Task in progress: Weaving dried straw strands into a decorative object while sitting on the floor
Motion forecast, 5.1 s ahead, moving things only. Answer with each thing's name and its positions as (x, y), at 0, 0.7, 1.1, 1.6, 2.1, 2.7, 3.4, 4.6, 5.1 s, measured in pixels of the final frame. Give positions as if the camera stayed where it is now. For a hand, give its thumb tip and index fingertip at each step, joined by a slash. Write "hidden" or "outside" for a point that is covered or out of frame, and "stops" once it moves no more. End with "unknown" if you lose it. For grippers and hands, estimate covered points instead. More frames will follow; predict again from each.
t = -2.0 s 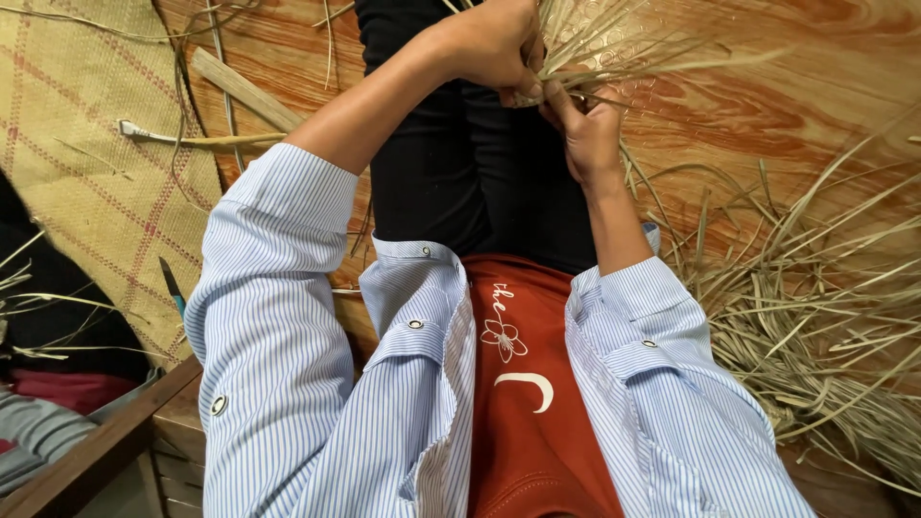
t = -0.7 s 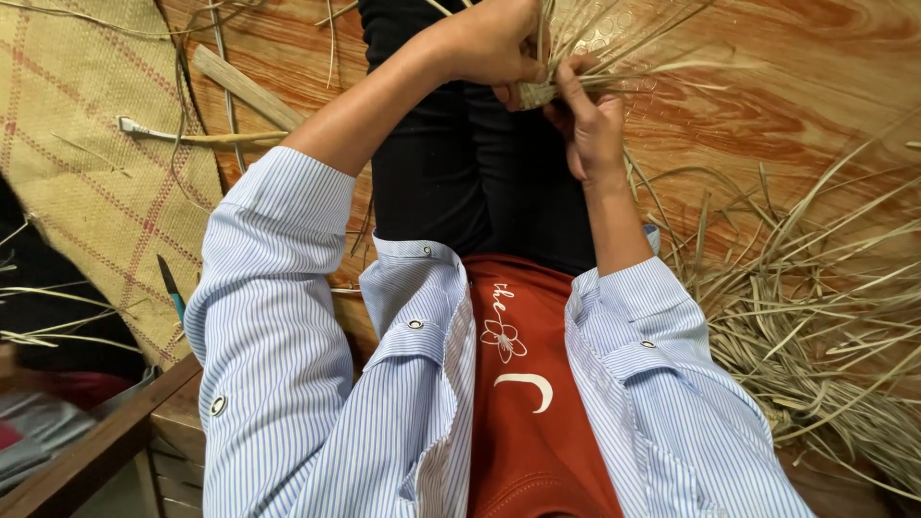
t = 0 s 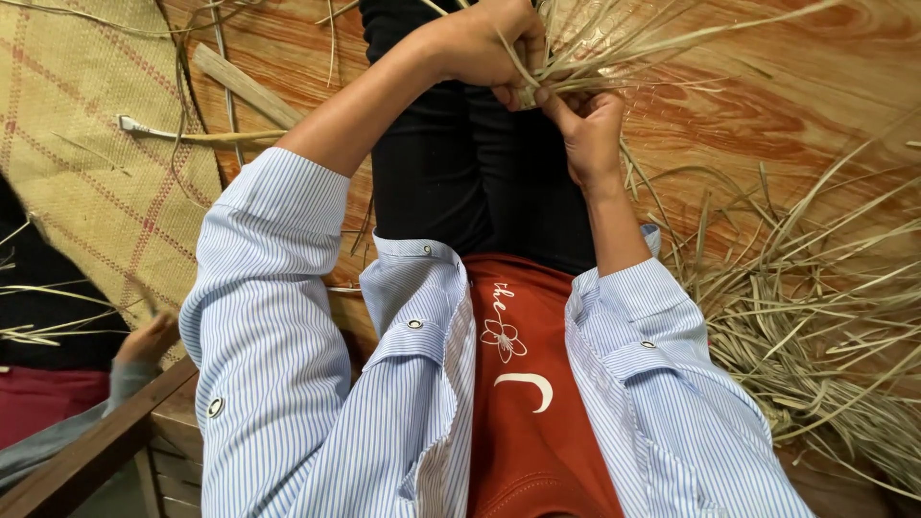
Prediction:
woven straw piece with loose strands: (535, 89) (523, 99) (526, 98) (527, 100) (528, 97) (528, 96) (521, 95) (522, 100) (519, 103)
left hand: (523, 93)/(530, 81) (528, 86)/(538, 53) (491, 103)/(504, 102) (513, 72)/(505, 69) (518, 83)/(521, 74) (516, 86)/(528, 80) (508, 79)/(520, 69) (516, 85)/(525, 76) (505, 85)/(520, 79)
right hand: (538, 94)/(544, 87) (525, 110)/(537, 99) (529, 104)/(532, 96) (526, 108)/(527, 101) (528, 96)/(532, 94) (531, 88)/(539, 101) (536, 100)/(536, 88) (530, 97)/(534, 90) (525, 98)/(529, 88)

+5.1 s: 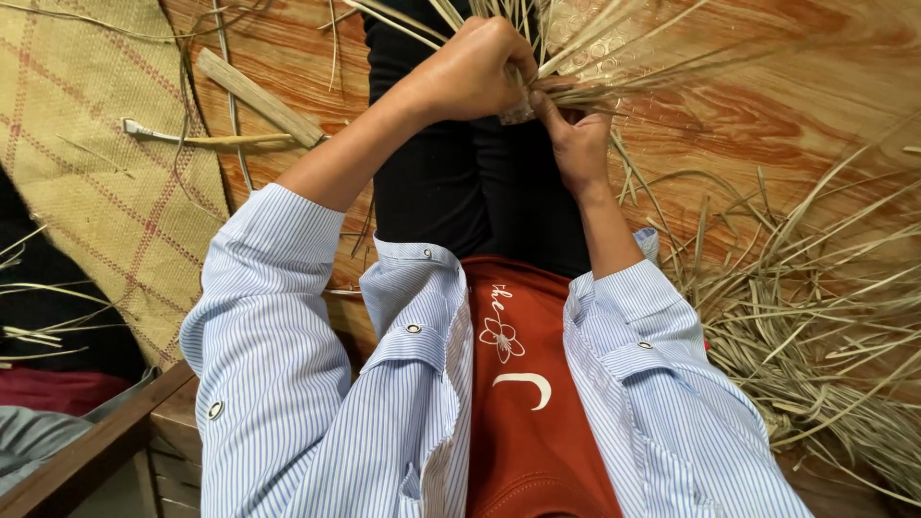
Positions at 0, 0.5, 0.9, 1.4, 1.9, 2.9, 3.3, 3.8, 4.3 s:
right hand: (530, 99)/(533, 89) (534, 93)/(545, 94) (537, 88)/(547, 76) (538, 95)/(556, 84) (531, 85)/(539, 80) (566, 105)/(541, 93) (555, 118)/(539, 85) (552, 91)/(543, 75) (542, 96)/(555, 71)

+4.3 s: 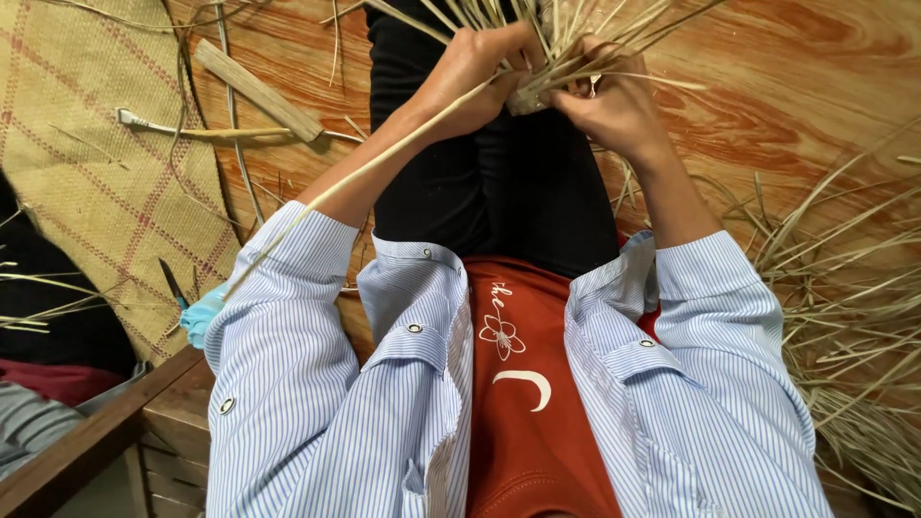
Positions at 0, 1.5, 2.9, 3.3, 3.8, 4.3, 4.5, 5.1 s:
woven straw piece with loose strands: (534, 89) outside outside outside outside (551, 39) (549, 56) (545, 49)
left hand: (516, 82)/(533, 66) outside outside outside outside (547, 52)/(547, 41) (536, 53)/(540, 42) (531, 28)/(528, 29)
right hand: (545, 97)/(559, 73) outside (500, 34)/outside (507, 26)/outside outside (554, 39)/(559, 32) (554, 47)/(562, 48) (559, 41)/(564, 38)

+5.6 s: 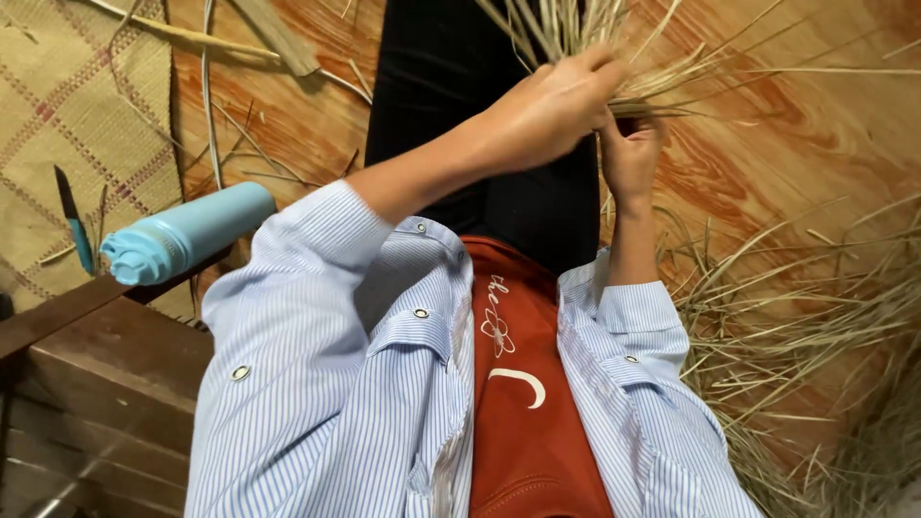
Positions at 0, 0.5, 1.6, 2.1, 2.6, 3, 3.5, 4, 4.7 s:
woven straw piece with loose strands: (607, 98) (581, 113) (585, 115) (585, 118) (588, 118) (599, 119) (603, 116) (601, 121) (602, 133)
left hand: (591, 109)/(611, 84) (571, 121)/(570, 116) (568, 112)/(577, 115) (575, 113)/(576, 117) (577, 112)/(577, 118) (581, 112)/(581, 117) (584, 108)/(581, 112) (588, 111)/(586, 120) (591, 124)/(588, 132)
right hand: (598, 107)/(599, 104) (579, 132)/(612, 86) (584, 136)/(612, 128) (579, 139)/(597, 131) (593, 137)/(589, 129) (577, 154)/(580, 147) (553, 208)/(552, 196) (639, 347)/(639, 319) (584, 158)/(619, 136)

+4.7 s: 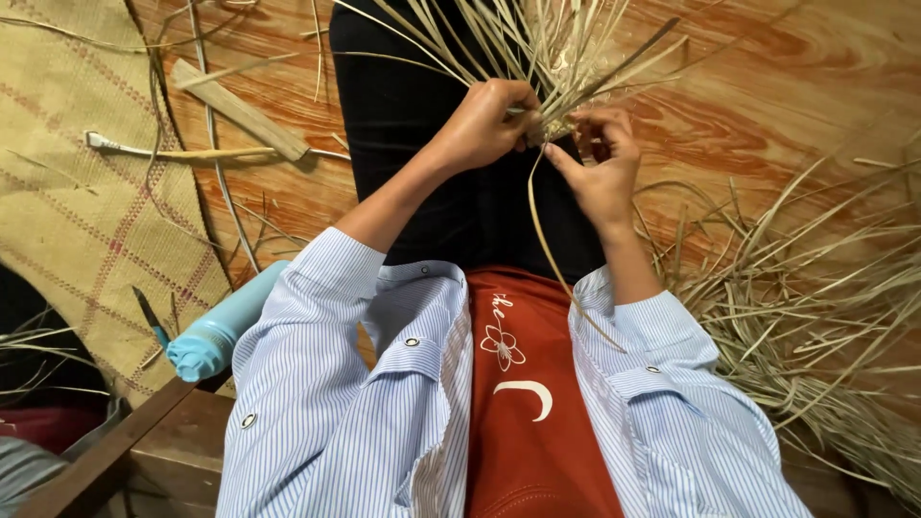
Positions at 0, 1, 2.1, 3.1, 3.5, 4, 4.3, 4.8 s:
left hand: (537, 118)/(536, 127) (524, 127)/(536, 115) (546, 151)/(559, 90) (558, 134)/(550, 115) (552, 133)/(547, 128) (559, 129)/(553, 114) (557, 137)/(561, 127) (568, 130)/(561, 127)
right hand: (546, 150)/(571, 120) (538, 158)/(532, 137) (554, 146)/(551, 135) (548, 133)/(556, 123) (557, 134)/(569, 124) (562, 141)/(556, 133) (561, 133)/(574, 120) (561, 124)/(563, 121)

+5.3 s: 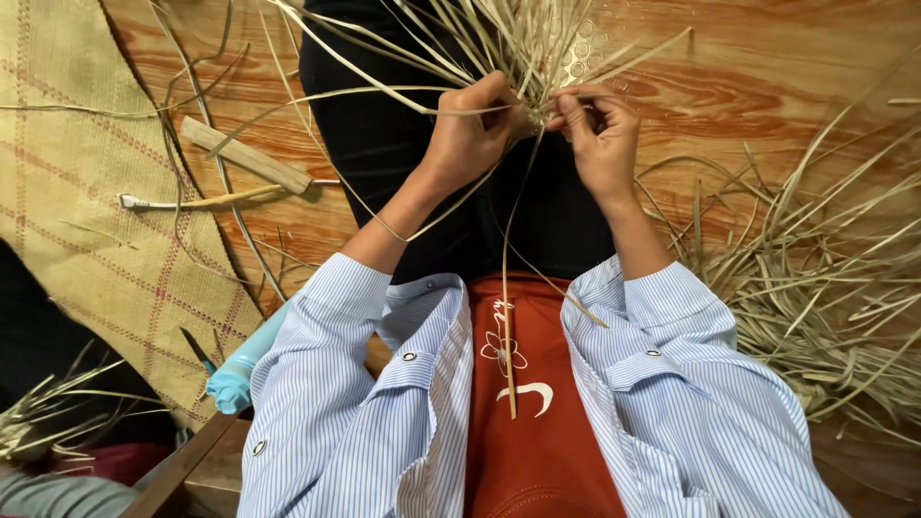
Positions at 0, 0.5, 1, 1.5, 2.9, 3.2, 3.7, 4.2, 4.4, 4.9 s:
left hand: (517, 116)/(510, 117) (511, 110)/(505, 112) (521, 114)/(512, 116) (521, 119)/(511, 120) (511, 126)/(518, 112) (538, 128)/(532, 121) (516, 134)/(527, 125) (525, 140)/(531, 127) (520, 128)/(523, 120) (513, 134)/(507, 127)
right hand: (559, 100)/(556, 96) (544, 139)/(548, 110) (534, 126)/(526, 115) (526, 98)/(530, 100) (526, 141)/(526, 130) (532, 124)/(534, 116) (553, 115)/(560, 112) (542, 112)/(546, 105) (537, 140)/(535, 127) (515, 170)/(512, 157)

